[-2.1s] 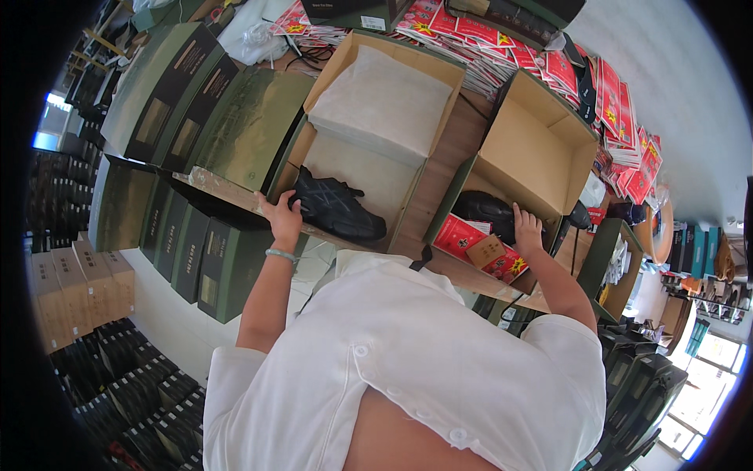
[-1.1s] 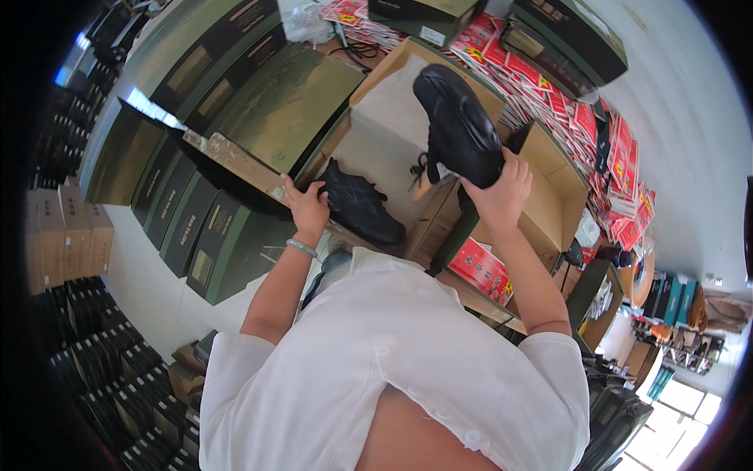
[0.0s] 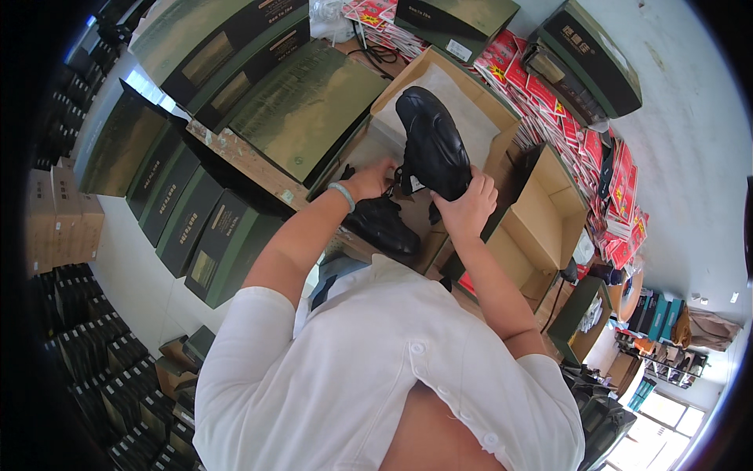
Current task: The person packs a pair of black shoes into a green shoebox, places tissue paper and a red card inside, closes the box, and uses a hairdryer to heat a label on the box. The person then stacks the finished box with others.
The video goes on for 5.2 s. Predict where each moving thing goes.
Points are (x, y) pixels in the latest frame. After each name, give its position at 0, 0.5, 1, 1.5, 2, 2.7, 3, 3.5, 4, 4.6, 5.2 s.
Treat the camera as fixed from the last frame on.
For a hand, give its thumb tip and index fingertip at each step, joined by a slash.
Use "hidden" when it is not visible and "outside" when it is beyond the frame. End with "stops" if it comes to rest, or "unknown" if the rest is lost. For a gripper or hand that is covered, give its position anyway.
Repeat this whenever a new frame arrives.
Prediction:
black shoe: (434, 142) (440, 149) (432, 169) (402, 169) (402, 167) (403, 177) (404, 174) (400, 167) (394, 174) (411, 176) (411, 176)
red printed card packet: (467, 284) (467, 284) (467, 284) (467, 284) (467, 284) (467, 284) (467, 284) (467, 284) (467, 284) (482, 282) (474, 282)
left hand: (395, 179)/(396, 171) (397, 175)/(389, 178) (383, 150)/(379, 141) (374, 172)/(379, 166) (373, 167)/(394, 166) (397, 161)/(399, 159) (389, 171)/(402, 175) (373, 162)/(399, 169) (381, 177)/(373, 178) (391, 216)/(391, 200) (387, 213)/(389, 197)
right hand: (437, 194)/(473, 167) (443, 197)/(477, 172) (442, 215)/(471, 185) (423, 210)/(438, 173) (425, 205)/(439, 168) (429, 219)/(453, 180) (425, 218)/(447, 180) (418, 207)/(433, 169) (408, 203)/(421, 167) (485, 281)/(499, 258) (470, 285)/(479, 258)

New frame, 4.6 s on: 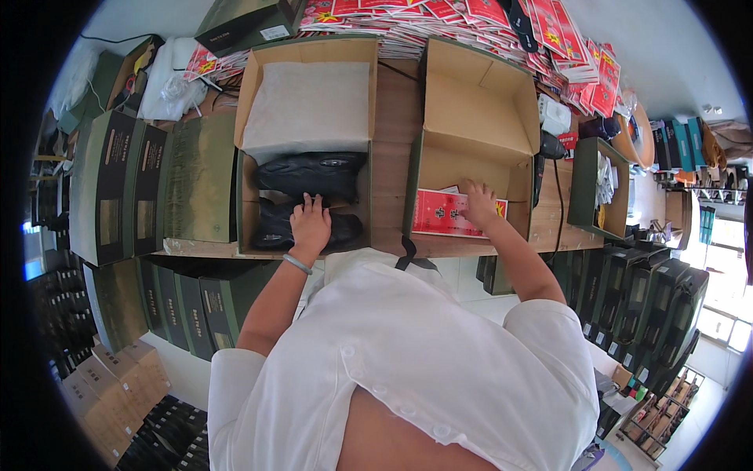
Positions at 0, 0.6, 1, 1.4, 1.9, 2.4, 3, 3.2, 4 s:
red printed card packet: (456, 214) (458, 217) (467, 194) (372, 252) (305, 260) (291, 207) (299, 207) stops
left hand: (326, 212)/(318, 197) (321, 212)/(315, 197) (321, 210)/(320, 196) (367, 239)/(373, 211) (330, 253)/(326, 239) (250, 211)/(254, 210) (310, 221)/(301, 199) (314, 221)/(309, 201) (310, 219)/(307, 201)
right hand: (461, 210)/(461, 179) (452, 221)/(446, 189) (468, 197)/(474, 184) (454, 200)/(454, 193) (391, 216)/(386, 203) (438, 168)/(443, 157) (448, 231)/(453, 196) (452, 232)/(457, 202) (450, 212)/(454, 197)

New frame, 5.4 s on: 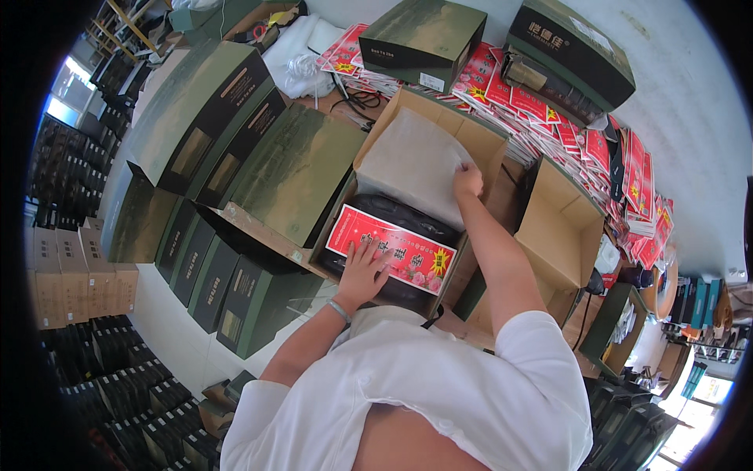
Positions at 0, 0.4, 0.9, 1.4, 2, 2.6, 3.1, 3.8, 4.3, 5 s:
white tissue paper: (414, 162) (397, 243) (386, 253) (387, 250) (392, 245) (398, 241) (398, 241) hidden hidden hidden
green shoebox: (406, 206) (406, 206) (406, 206) (406, 206) (406, 206) (413, 206) (416, 197) (419, 224) (403, 207) (364, 178)
left hand: (388, 269)/(391, 250) (322, 227)/(338, 225) (325, 260)/(317, 232) (349, 284)/(346, 271) (341, 291)/(331, 272) (319, 261)/(312, 253) (316, 249)/(324, 250) (352, 237)/(349, 233) (326, 228)/(342, 229) (396, 285)/(395, 277)
right hand: (457, 169)/(461, 169) (422, 312)/(415, 304) (433, 318)/(424, 308) (386, 306)/(397, 297) (387, 311)/(411, 309) (477, 218)/(487, 222) (486, 219)/(484, 211) (457, 270)/(467, 267) (396, 296)/(428, 265) (510, 253)/(523, 242)

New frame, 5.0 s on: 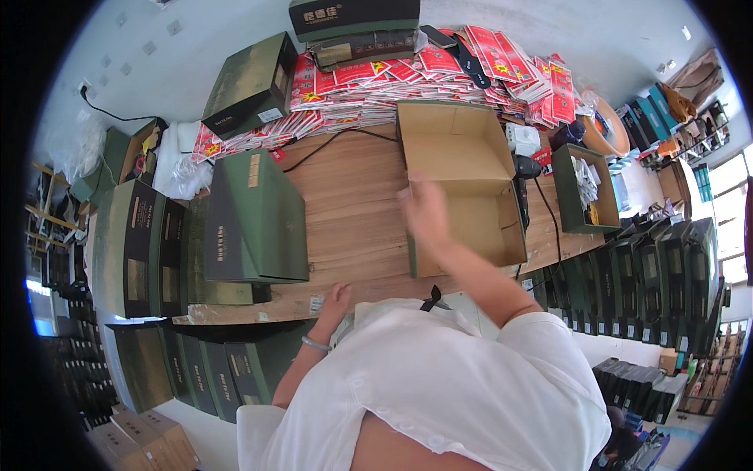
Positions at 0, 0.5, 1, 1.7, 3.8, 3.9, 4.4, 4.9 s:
green shoebox with white labels: (461, 186) (433, 202) (432, 219) (408, 201) (378, 189) stops
black hairdryer: (526, 168) (526, 168) (526, 168) (526, 168) (536, 193) (532, 193) (506, 189) (500, 183)
left hand: (349, 289)/(347, 283) (396, 283)/(386, 267) (359, 267)/(355, 261) (354, 248)/(338, 245) (386, 242)/(403, 196) (385, 236)/(403, 194) (387, 238)/(394, 188) (385, 237)/(391, 190)
right hand: (405, 196)/(411, 179) (488, 169)/(490, 178) (517, 179)/(502, 175) (515, 209)/(498, 206) (539, 241)/(533, 236) (532, 244)/(529, 235) (507, 236)/(509, 226) (502, 235)/(505, 225)

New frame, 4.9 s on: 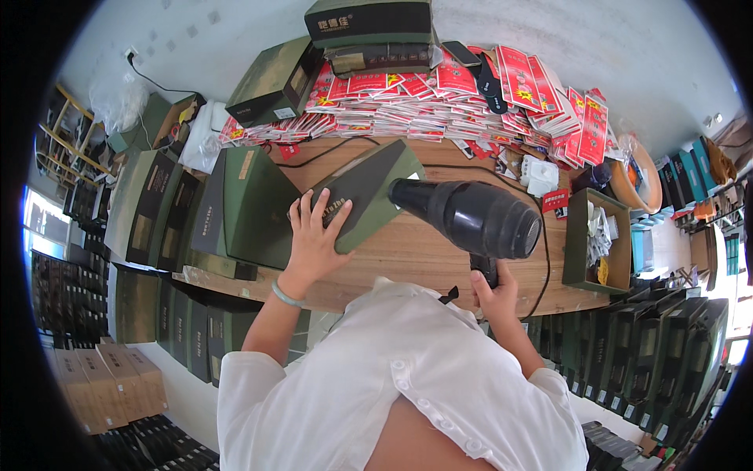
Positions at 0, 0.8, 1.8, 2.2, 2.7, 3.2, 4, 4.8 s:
black hairdryer: (476, 218) (471, 223) (473, 222) (475, 219) (473, 201) (468, 209) (480, 217) (475, 215)
left hand: (348, 248)/(353, 205) (345, 244)/(346, 192) (343, 242)/(340, 190) unknown
right hand: (468, 274)/(478, 263) (466, 279)/(476, 269) (467, 273)/(477, 262) (465, 270)/(476, 257) (465, 260)/(476, 248) (460, 262)/(473, 247) (470, 270)/(480, 259) (468, 271)/(478, 261)

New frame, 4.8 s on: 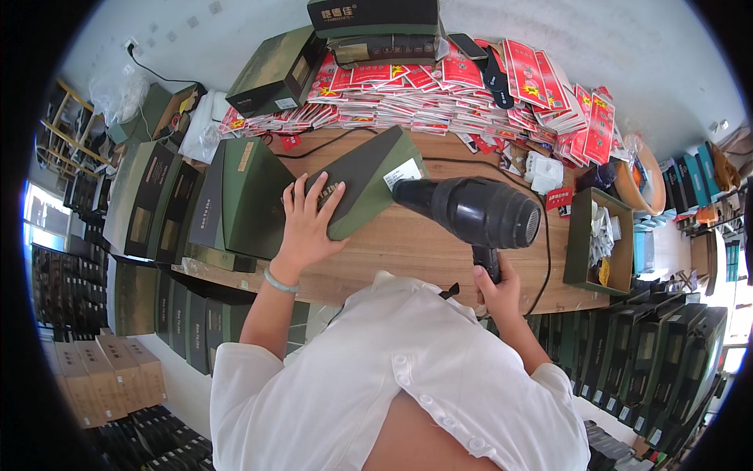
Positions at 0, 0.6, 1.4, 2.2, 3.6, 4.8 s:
green shoebox with white labels: (358, 184) (358, 183) (358, 184) (355, 179) (352, 182) (357, 209)
black hairdryer: (478, 212) (473, 200) (467, 212) (463, 221) (469, 193) (530, 200)
right hand: (469, 269)/(480, 259) (461, 259)/(474, 245) (462, 261)/(474, 245) (463, 269)/(474, 257) (462, 249)/(472, 238) (530, 224)/(522, 242)

